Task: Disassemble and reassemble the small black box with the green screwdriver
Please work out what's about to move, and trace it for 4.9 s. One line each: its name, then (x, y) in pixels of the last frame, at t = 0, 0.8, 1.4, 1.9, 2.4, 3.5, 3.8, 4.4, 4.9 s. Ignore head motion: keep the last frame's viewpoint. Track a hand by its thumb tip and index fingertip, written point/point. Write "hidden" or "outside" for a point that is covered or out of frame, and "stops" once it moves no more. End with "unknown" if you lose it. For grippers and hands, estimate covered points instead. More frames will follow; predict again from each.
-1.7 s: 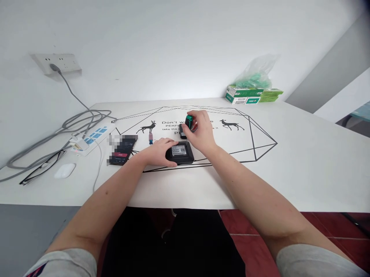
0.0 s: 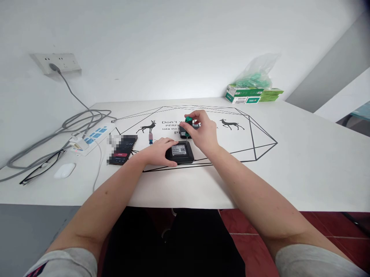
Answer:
left hand: (177, 166)/(179, 143) (177, 165)/(179, 143) (177, 166)/(180, 143) (177, 166)/(180, 143) (177, 166)/(179, 143) (177, 165)/(178, 143) (177, 165)/(178, 143) (176, 166)/(179, 143) (179, 154)/(178, 144)
right hand: (182, 123)/(188, 118) (190, 120)/(186, 117) (188, 126)/(184, 114) (190, 122)/(186, 116) (187, 125)/(185, 113) (184, 125)/(186, 112) (185, 125)/(187, 112) (186, 124)/(189, 111) (187, 122)/(193, 108)

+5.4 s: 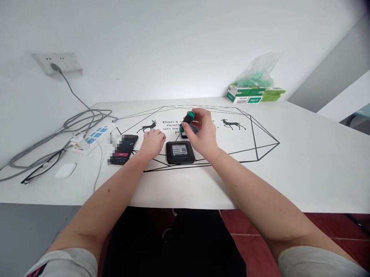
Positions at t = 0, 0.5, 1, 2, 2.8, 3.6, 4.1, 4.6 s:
green and black screwdriver: (187, 122) (185, 126) (180, 132) (180, 132) (179, 136) (177, 140) (180, 136) (176, 138)
left hand: (165, 140)/(166, 142) (176, 168)/(178, 144) (180, 169)/(183, 145) (179, 168)/(184, 145) (179, 168)/(181, 146) stops
right hand: (185, 125)/(191, 112) (181, 127)/(187, 113) (175, 135)/(177, 121) (176, 135)/(178, 122) (172, 139)/(176, 129) (185, 131)/(173, 132) (175, 138)/(176, 128) (182, 131)/(175, 130)

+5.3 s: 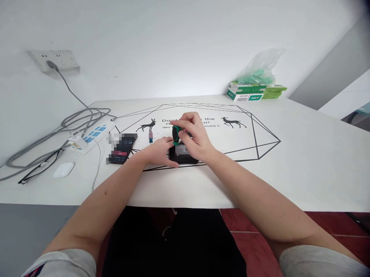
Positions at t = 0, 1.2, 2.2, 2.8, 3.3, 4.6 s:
right hand: (183, 131)/(170, 125) (184, 133)/(170, 128) (177, 133)/(177, 119) (178, 136)/(170, 121) (179, 137)/(169, 124) (175, 136)/(171, 116)

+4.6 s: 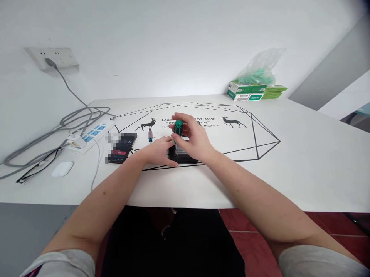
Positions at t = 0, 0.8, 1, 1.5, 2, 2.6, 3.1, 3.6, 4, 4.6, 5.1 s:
green and black screwdriver: (178, 131) (179, 133) (177, 135) (178, 130) (183, 126) (188, 120) (197, 125) (207, 132) (216, 137) stops
small red and blue screwdriver: (150, 138) (150, 138) (150, 138) (150, 138) (150, 138) (149, 135) (149, 133) (158, 128) (157, 128) (157, 127) (152, 135)
left hand: (177, 166)/(181, 143) (177, 166)/(181, 145) (177, 166)/(181, 143) (178, 166)/(181, 144) (179, 158)/(180, 145) (159, 137)/(161, 137) (152, 133)/(150, 137) (158, 123)/(155, 125) (160, 125)/(154, 126) (163, 127)/(156, 125) (160, 132)/(154, 132)
right hand: (175, 135)/(171, 116) (177, 136)/(170, 119) (172, 137)/(168, 122) (176, 134)/(174, 116) (180, 128)/(183, 113) (185, 122)/(189, 109) (202, 130)/(201, 123) (190, 135)/(189, 133) (183, 167)/(176, 146) stops

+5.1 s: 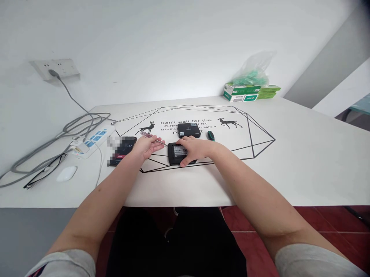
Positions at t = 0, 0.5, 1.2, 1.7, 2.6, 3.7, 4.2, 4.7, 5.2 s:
small red and blue screwdriver: (151, 138) (155, 140) (159, 138) (149, 139) stops
black box cover with label: (180, 152) (181, 153) (179, 153) (177, 153) (180, 138) (182, 173) stops
green circuit board: hidden hidden hidden hidden (177, 150) (177, 150) (173, 151) (181, 149) (180, 142)
left hand: (159, 135)/(154, 136) (160, 138)/(159, 138) (164, 139)/(158, 142) (153, 142)/(146, 142) (172, 162)/(168, 134) (172, 157)/(170, 142) (174, 159)/(173, 147) (173, 154)/(172, 143) (167, 142)/(173, 136)
right hand: (181, 168)/(175, 148) (186, 167)/(174, 147) (178, 168)/(168, 147) (174, 165)/(167, 149) (175, 147)/(171, 129) (190, 177)/(187, 167) (172, 150)/(173, 152) (173, 147)/(172, 147) (176, 134)/(185, 134)

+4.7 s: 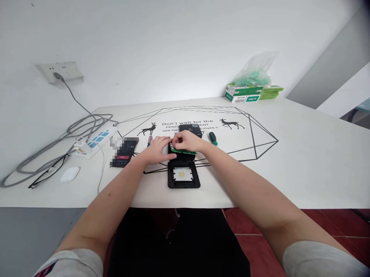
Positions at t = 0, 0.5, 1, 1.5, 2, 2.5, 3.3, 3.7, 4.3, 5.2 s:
green and black screwdriver: (213, 140) hidden hidden hidden (219, 142) (177, 142) (174, 147) stops
small black box shell: (181, 155) (181, 155) (181, 149) stops
green circuit board: (183, 150) (182, 143) (207, 142) (204, 147) stops
left hand: (175, 155)/(174, 144) (169, 142)/(174, 137) (174, 155)/(172, 143) (171, 156)/(169, 142) (176, 163)/(173, 144) (178, 188)/(174, 170) (179, 183)/(176, 169) (180, 185)/(176, 167) (176, 178)/(179, 159) (174, 173)/(179, 154)
right hand: (174, 148)/(174, 148) (178, 135)/(186, 135) (203, 134)/(205, 129) (204, 142)/(205, 138) (212, 139)/(217, 132) (173, 138)/(174, 127) (167, 149)/(169, 138) (166, 154)/(170, 143) (175, 140)/(170, 142) (166, 152)/(170, 140)

